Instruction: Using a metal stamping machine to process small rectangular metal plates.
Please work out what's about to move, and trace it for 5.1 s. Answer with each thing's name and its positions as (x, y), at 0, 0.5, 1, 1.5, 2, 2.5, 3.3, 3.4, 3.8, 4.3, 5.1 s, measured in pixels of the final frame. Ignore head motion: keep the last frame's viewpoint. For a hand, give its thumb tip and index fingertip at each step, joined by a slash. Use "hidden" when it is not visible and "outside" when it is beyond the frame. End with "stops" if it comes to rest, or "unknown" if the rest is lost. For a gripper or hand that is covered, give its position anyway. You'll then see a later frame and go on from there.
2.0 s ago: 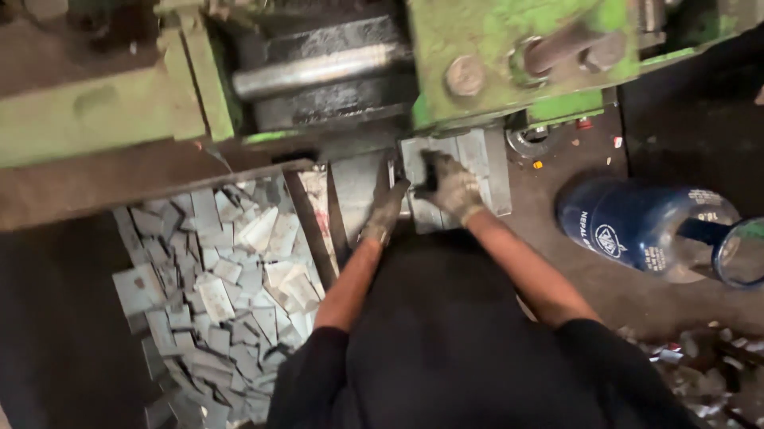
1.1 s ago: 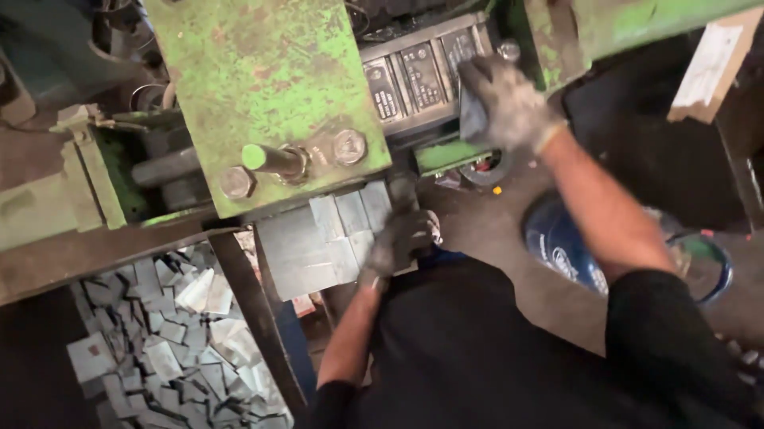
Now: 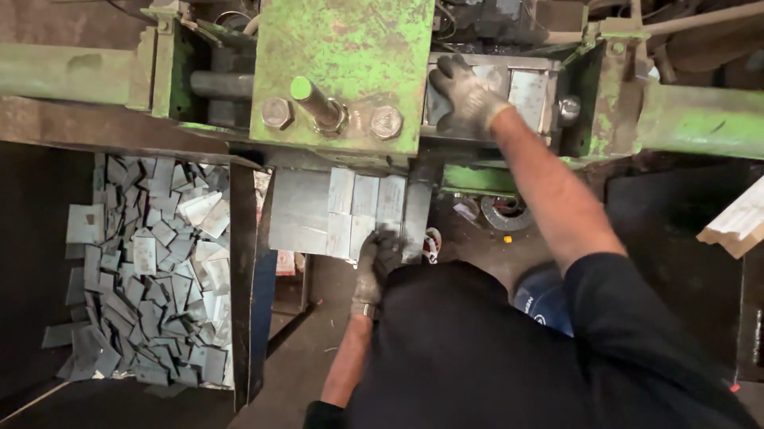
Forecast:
left hand: (371, 245)/(382, 230) (379, 230)/(393, 216) (382, 236)/(399, 220) (380, 237)/(397, 225) (373, 243)/(391, 230) (369, 244)/(387, 231) (358, 249)/(374, 237) (358, 252)/(373, 239) (348, 268)/(355, 258) (250, 349)/(253, 342) (240, 367)/(225, 363)
right hand: (443, 134)/(433, 75) (459, 111)/(461, 71) (464, 108)/(474, 77) (463, 106)/(470, 79) (441, 112)/(445, 79) (504, 114)/(524, 86) (458, 228)/(465, 210) (451, 226)/(457, 211) (465, 217)/(463, 216) (489, 272)/(484, 270) (245, 292)/(237, 288)

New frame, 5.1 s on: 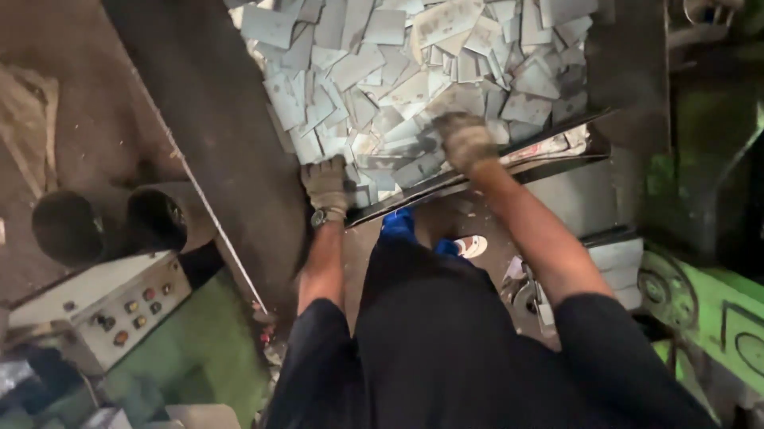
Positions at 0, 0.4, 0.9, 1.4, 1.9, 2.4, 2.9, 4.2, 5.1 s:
small grey metal plate: outside outside outside outside outside outside outside outside (560, 265)
small grey metal plate: hidden (339, 170) (385, 197) (389, 204) (389, 185) (527, 227) (603, 349) (526, 156) (585, 221)
small grey metal plate: hidden hidden (499, 48) (509, 46) (540, 56) (599, 251) hidden hidden hidden
left hand: (347, 181)/(339, 161) (346, 181)/(343, 168) (368, 176)/(386, 172) (375, 185)/(391, 181) (375, 163)/(394, 156) (539, 213)/(552, 219) (559, 337)/(565, 333) (535, 178)/(538, 159) (587, 239)/(579, 235)
right hand: (445, 146)/(440, 127) (435, 142)/(426, 123) (492, 88)/(491, 59) (493, 88)/(487, 74) (523, 79)/(541, 47) (553, 269)/(603, 221) (570, 384)/(652, 391) outside (585, 284)/(602, 285)

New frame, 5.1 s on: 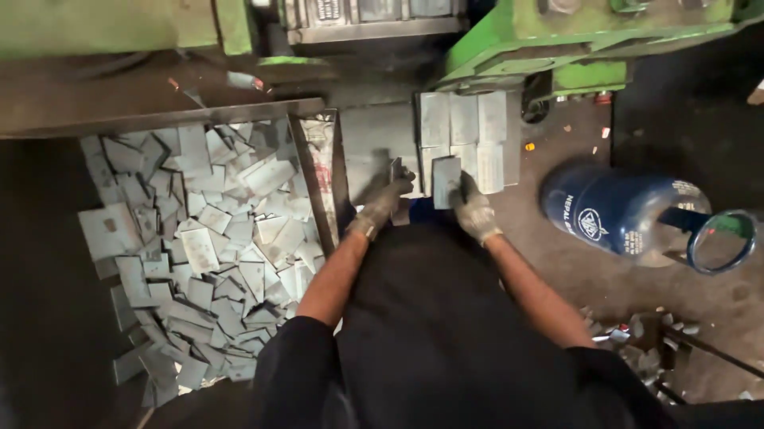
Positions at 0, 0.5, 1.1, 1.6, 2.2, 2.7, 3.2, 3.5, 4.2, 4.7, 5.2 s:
small grey metal plate: (378, 8) (378, 8) (378, 8) outside (484, 204) (464, 171) stops
small grey metal plate: (446, 182) (429, 171) stops
small grey metal plate: (395, 173) (405, 174) (380, 179) (357, 196) (396, 179) (400, 180) (402, 176) (403, 176) (395, 175) (396, 177) (385, 183)
left hand: (409, 179)/(409, 176) (418, 182)/(415, 177) (395, 185)/(398, 186) (375, 204)/(370, 191) (404, 196)/(409, 193) (411, 184)/(413, 185) (416, 185)/(420, 183) (416, 184)/(420, 184) (409, 184)/(414, 185) (413, 185)/(414, 185) (401, 189)/(407, 187)
right hand: (453, 188)/(463, 167) (431, 192)/(444, 158) (362, 29)/(384, 8) outside (503, 220)/(506, 205) (486, 182)/(491, 168) (462, 199)/(471, 159) (460, 198)/(468, 157) (448, 175)/(482, 156) (451, 173)/(483, 154) (391, 70)/(413, 16)

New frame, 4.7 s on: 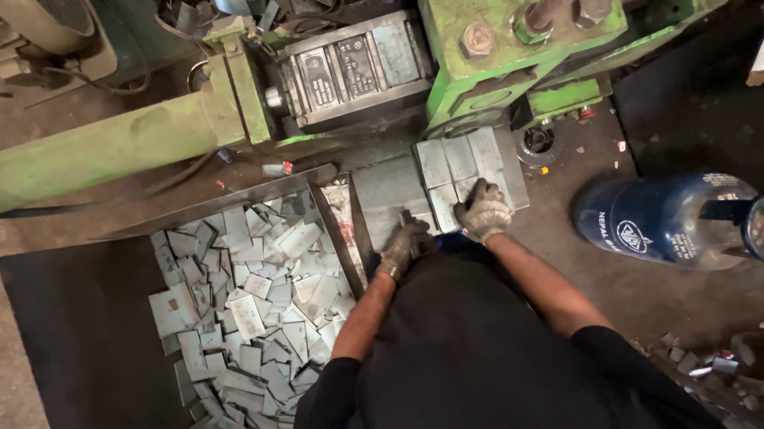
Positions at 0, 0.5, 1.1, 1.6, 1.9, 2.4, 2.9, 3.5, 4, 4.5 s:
small grey metal plate: (395, 54) (395, 54) (410, 58) (520, 188) (509, 198) (496, 190) (499, 199) stops
small grey metal plate: (406, 218) (399, 229) (392, 232) (423, 223) (429, 216) (432, 208) (429, 211) (396, 236) (283, 103) (284, 95)
left hand: (423, 223)/(424, 223) (417, 231)/(422, 228) (414, 230)/(414, 225) (425, 230)/(428, 224) (432, 226)/(429, 216) (438, 219)/(432, 206) (438, 219)/(439, 213) (400, 223)/(414, 218) (351, 253)/(361, 238) (360, 247)/(369, 237)
right hand: (455, 207)/(481, 184) (376, 129)/(385, 85) (401, 92)/(395, 80) (535, 199)/(538, 184) (527, 203)/(528, 194) (513, 201)/(516, 191) (499, 218)/(513, 188) (406, 255)/(380, 193) (318, 126)/(294, 51) (372, 100)/(349, 31)

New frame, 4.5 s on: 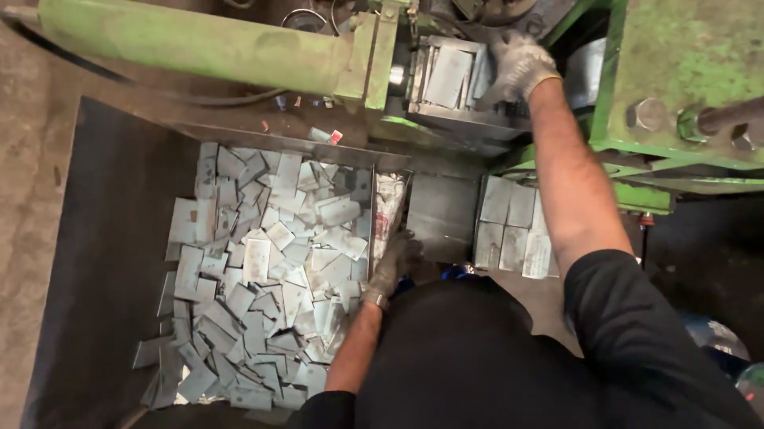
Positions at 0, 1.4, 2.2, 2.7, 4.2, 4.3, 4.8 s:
small grey metal plate: (494, 72) (520, 82) stops
left hand: (402, 239)/(411, 233) (392, 240)/(403, 235) (391, 240)/(403, 239) (394, 243)/(405, 241) (399, 249)/(410, 245) (397, 250)/(410, 251) (413, 249)/(422, 242)
right hand: (487, 109)/(495, 36) (420, 83)/(428, 47) (438, 87)/(457, 52) (438, 84)/(450, 52) (437, 101)/(439, 72) (439, 102)/(438, 75) (475, 227)/(479, 200)

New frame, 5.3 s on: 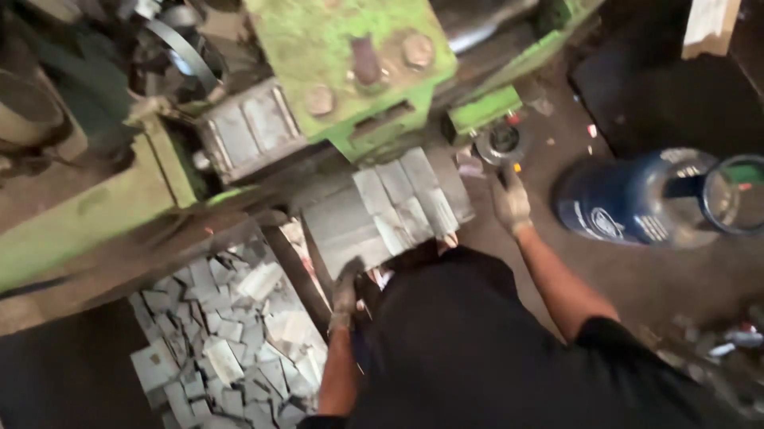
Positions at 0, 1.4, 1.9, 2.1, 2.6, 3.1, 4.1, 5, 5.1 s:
small bunch of grey metal plates: hidden hidden hidden hidden (238, 286) (236, 284) (352, 243) (468, 225) (468, 226)
left hand: (353, 272)/(358, 265) (392, 323)/(390, 319) (363, 369)/(361, 364) (343, 375)/(344, 372) (335, 403)/(334, 399) (318, 391)/(317, 386) (348, 264)/(367, 233) (455, 220)/(455, 200) (452, 221)/(459, 206)
right hand: (488, 179)/(496, 165) (502, 207)/(500, 204) (500, 207)/(502, 216) (403, 245)/(402, 240) (268, 312)/(227, 288) (241, 293)/(227, 280) (357, 259)/(349, 243) (491, 252)/(442, 203) (486, 242)/(444, 192)

